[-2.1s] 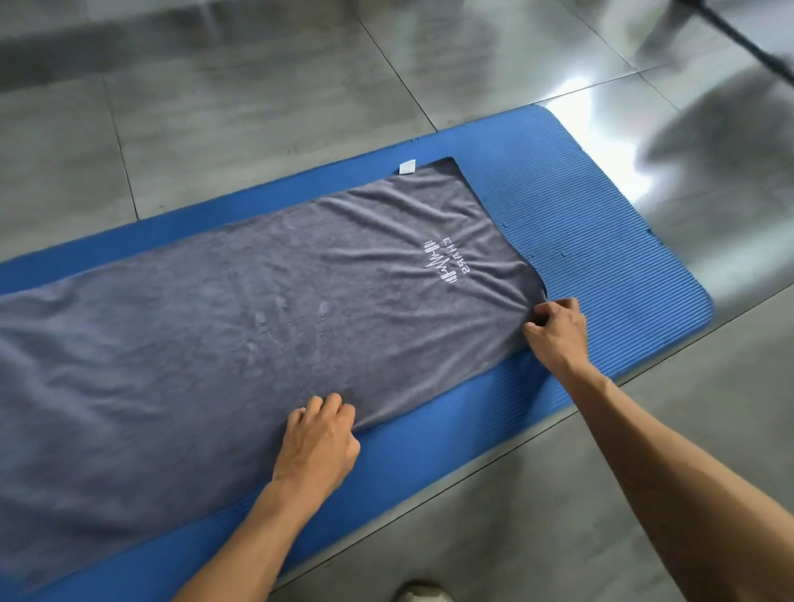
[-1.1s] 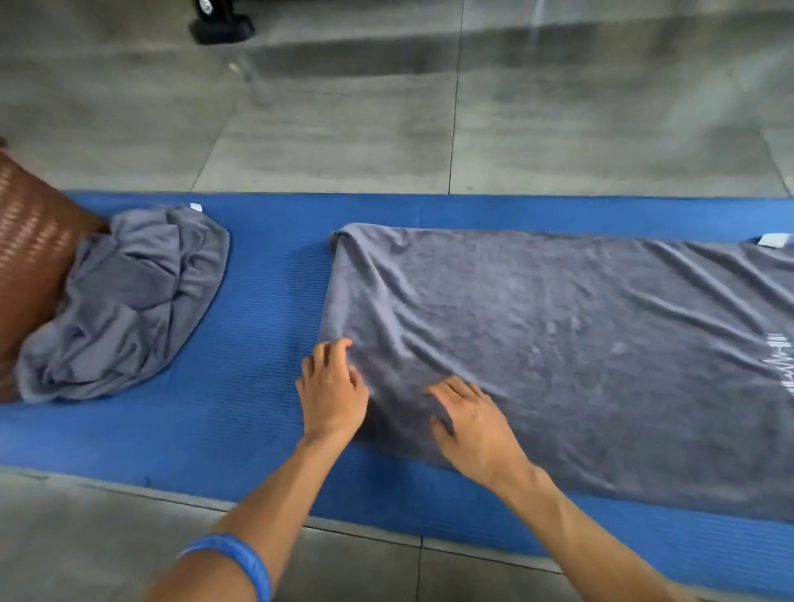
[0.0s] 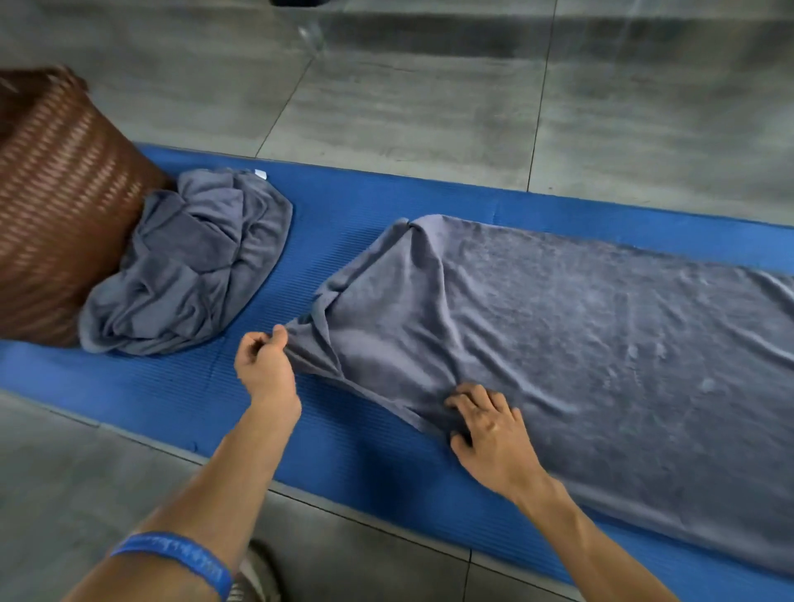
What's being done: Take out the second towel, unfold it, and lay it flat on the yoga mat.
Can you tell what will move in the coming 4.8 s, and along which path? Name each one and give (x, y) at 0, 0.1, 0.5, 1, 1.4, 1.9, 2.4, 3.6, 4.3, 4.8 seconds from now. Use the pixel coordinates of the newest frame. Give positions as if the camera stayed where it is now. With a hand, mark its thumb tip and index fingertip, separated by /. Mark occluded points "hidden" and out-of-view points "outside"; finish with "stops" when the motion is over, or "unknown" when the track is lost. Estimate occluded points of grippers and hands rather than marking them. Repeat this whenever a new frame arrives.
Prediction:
gray towel with white logo: (620, 370) (616, 375) (612, 374) (594, 371) (605, 373) (556, 372) (533, 370) (557, 364) (554, 364) (522, 374)
left hand: (284, 330)/(275, 347) (274, 363)/(272, 361) (316, 310)/(318, 297) (375, 269)/(374, 255) (355, 274)/(359, 256) (328, 329)/(317, 307) (330, 363)/(328, 345) (330, 382)/(334, 355) (324, 380)/(329, 373) (303, 381)/(296, 381)
right hand: (454, 430)/(445, 399) (454, 445)/(448, 409) (448, 423)/(443, 398) (430, 270)/(421, 259) (402, 304)/(394, 290) (394, 221)/(389, 225) (380, 242)/(376, 248) (385, 255)/(372, 234) (400, 258)/(391, 239) (394, 220)/(384, 225)

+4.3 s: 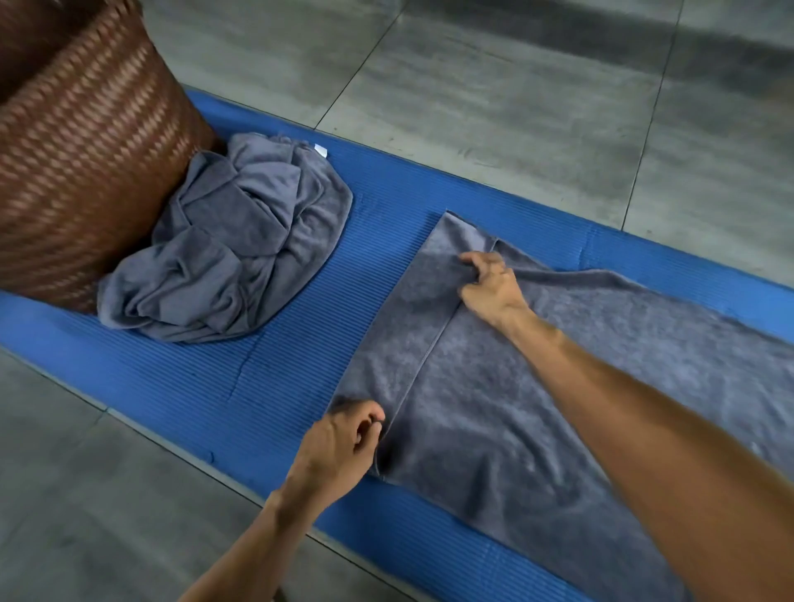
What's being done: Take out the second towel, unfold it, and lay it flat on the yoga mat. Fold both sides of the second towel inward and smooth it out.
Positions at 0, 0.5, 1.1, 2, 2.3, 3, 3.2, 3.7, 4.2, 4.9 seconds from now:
gray towel with white logo: (627, 441) (584, 440) (625, 404) (605, 418) (605, 418) (605, 418) (614, 419) (625, 428) (636, 420) (638, 426)
left hand: (371, 414)/(378, 408) (345, 408)/(337, 405) (320, 406)/(312, 380) (514, 490)/(543, 463) (570, 492)/(592, 468) (747, 535)/(735, 504) (782, 521)/(780, 484) (771, 487)/outside (765, 486)/outside (770, 493)/outside
right hand: (472, 285)/(463, 259) (471, 238)/(454, 238) (402, 372)/(395, 333) (590, 592)/(581, 546) outside/(667, 577) outside outside outside outside outside

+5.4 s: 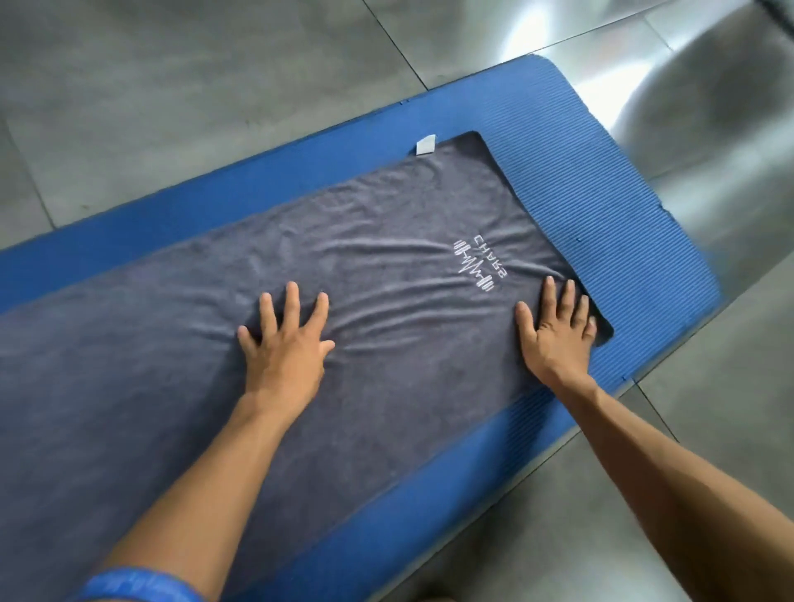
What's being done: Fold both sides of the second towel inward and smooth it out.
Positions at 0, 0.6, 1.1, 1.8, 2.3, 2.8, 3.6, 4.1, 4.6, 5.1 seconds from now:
gray towel with white logo: (254, 379) (261, 376) (261, 376) (261, 376) (216, 398) (217, 404) (265, 371) (288, 365) (291, 367) (290, 375)
left hand: (330, 344)/(322, 292) (250, 547)/(249, 492) outside/(82, 579) outside outside outside outside outside outside outside
right hand: (521, 309)/(550, 284) (366, 452)/(358, 403) (177, 550)/(168, 541) outside outside outside outside outside outside outside

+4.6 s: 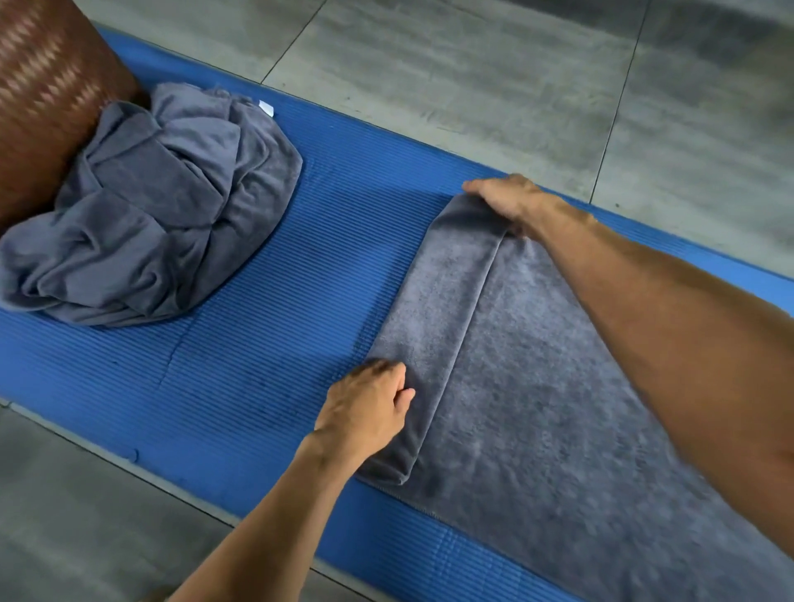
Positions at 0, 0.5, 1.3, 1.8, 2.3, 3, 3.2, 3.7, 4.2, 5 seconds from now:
gray towel with white logo: (595, 422) (579, 423) (606, 428) (601, 419) (603, 421) (656, 442) (665, 446) (681, 449) (678, 455) (676, 458)
left hand: (413, 381)/(396, 388) (411, 385)/(400, 382) (413, 446)/(412, 397) (417, 457)/(417, 409) (378, 405)/(360, 402) (475, 465)/(468, 447) (484, 509)/(499, 475) (421, 522)/(443, 498) (412, 530)/(424, 522) (490, 539)/(522, 479)
right hand: (465, 191)/(478, 201) (449, 190)/(466, 186) (491, 239)/(504, 232) (470, 282)/(479, 250) (402, 273)/(429, 271) (519, 296)/(543, 321) (557, 320)/(564, 339) (489, 494)/(492, 502) (488, 536)/(509, 568) (471, 391)/(460, 348)

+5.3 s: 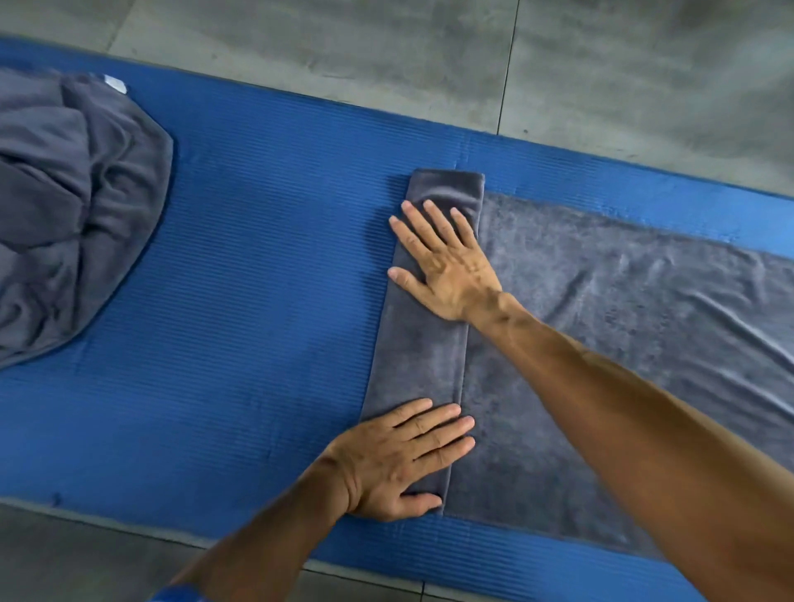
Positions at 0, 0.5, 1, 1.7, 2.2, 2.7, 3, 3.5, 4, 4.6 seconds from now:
gray towel with white logo: (602, 372) (594, 368) (633, 387) (662, 410) (762, 444) (736, 430) (740, 429) (715, 444) (692, 424) (663, 399)
left hand: (436, 491)/(462, 428) (438, 489)/(464, 426) (446, 442)/(452, 432) (402, 420)/(389, 430) (546, 478)/(546, 464) (489, 460)/(468, 434) (489, 460)/(480, 470) (464, 472)/(465, 429) (447, 426)/(453, 422) (459, 461)/(454, 403)
right hand: (394, 271)/(400, 222) (398, 209)/(422, 162) (431, 371)/(423, 343) (403, 316)/(417, 328) (551, 338)/(556, 358) (541, 488)/(536, 483) (531, 504)/(524, 495) (519, 439)/(519, 425) (471, 257)/(493, 266) (442, 322)/(446, 286)

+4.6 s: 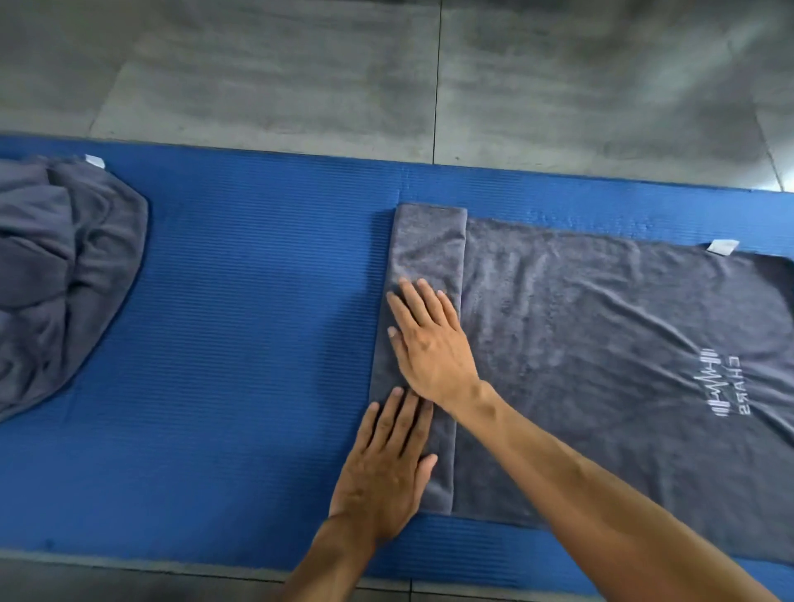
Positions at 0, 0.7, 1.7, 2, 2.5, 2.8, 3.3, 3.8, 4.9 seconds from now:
gray towel with white logo: (595, 366) (577, 358) (667, 398) (663, 396) (659, 392) (645, 405) (632, 408) (618, 395) (567, 373)
left hand: (429, 453)/(420, 401) (439, 455)/(440, 412) (503, 439)/(499, 412) (537, 439)/(521, 419) (492, 460)/(480, 460) (462, 455)/(448, 441) (495, 465)/(488, 410) (490, 471)/(493, 413) (407, 360)/(392, 366)
right hand: (398, 327)/(399, 295) (397, 238)/(419, 206) (505, 335)/(527, 358) (540, 376)/(539, 389) (541, 484)/(540, 484) (512, 491)/(508, 500) (493, 385)/(482, 359) (469, 271)/(489, 234) (411, 268)/(423, 277)

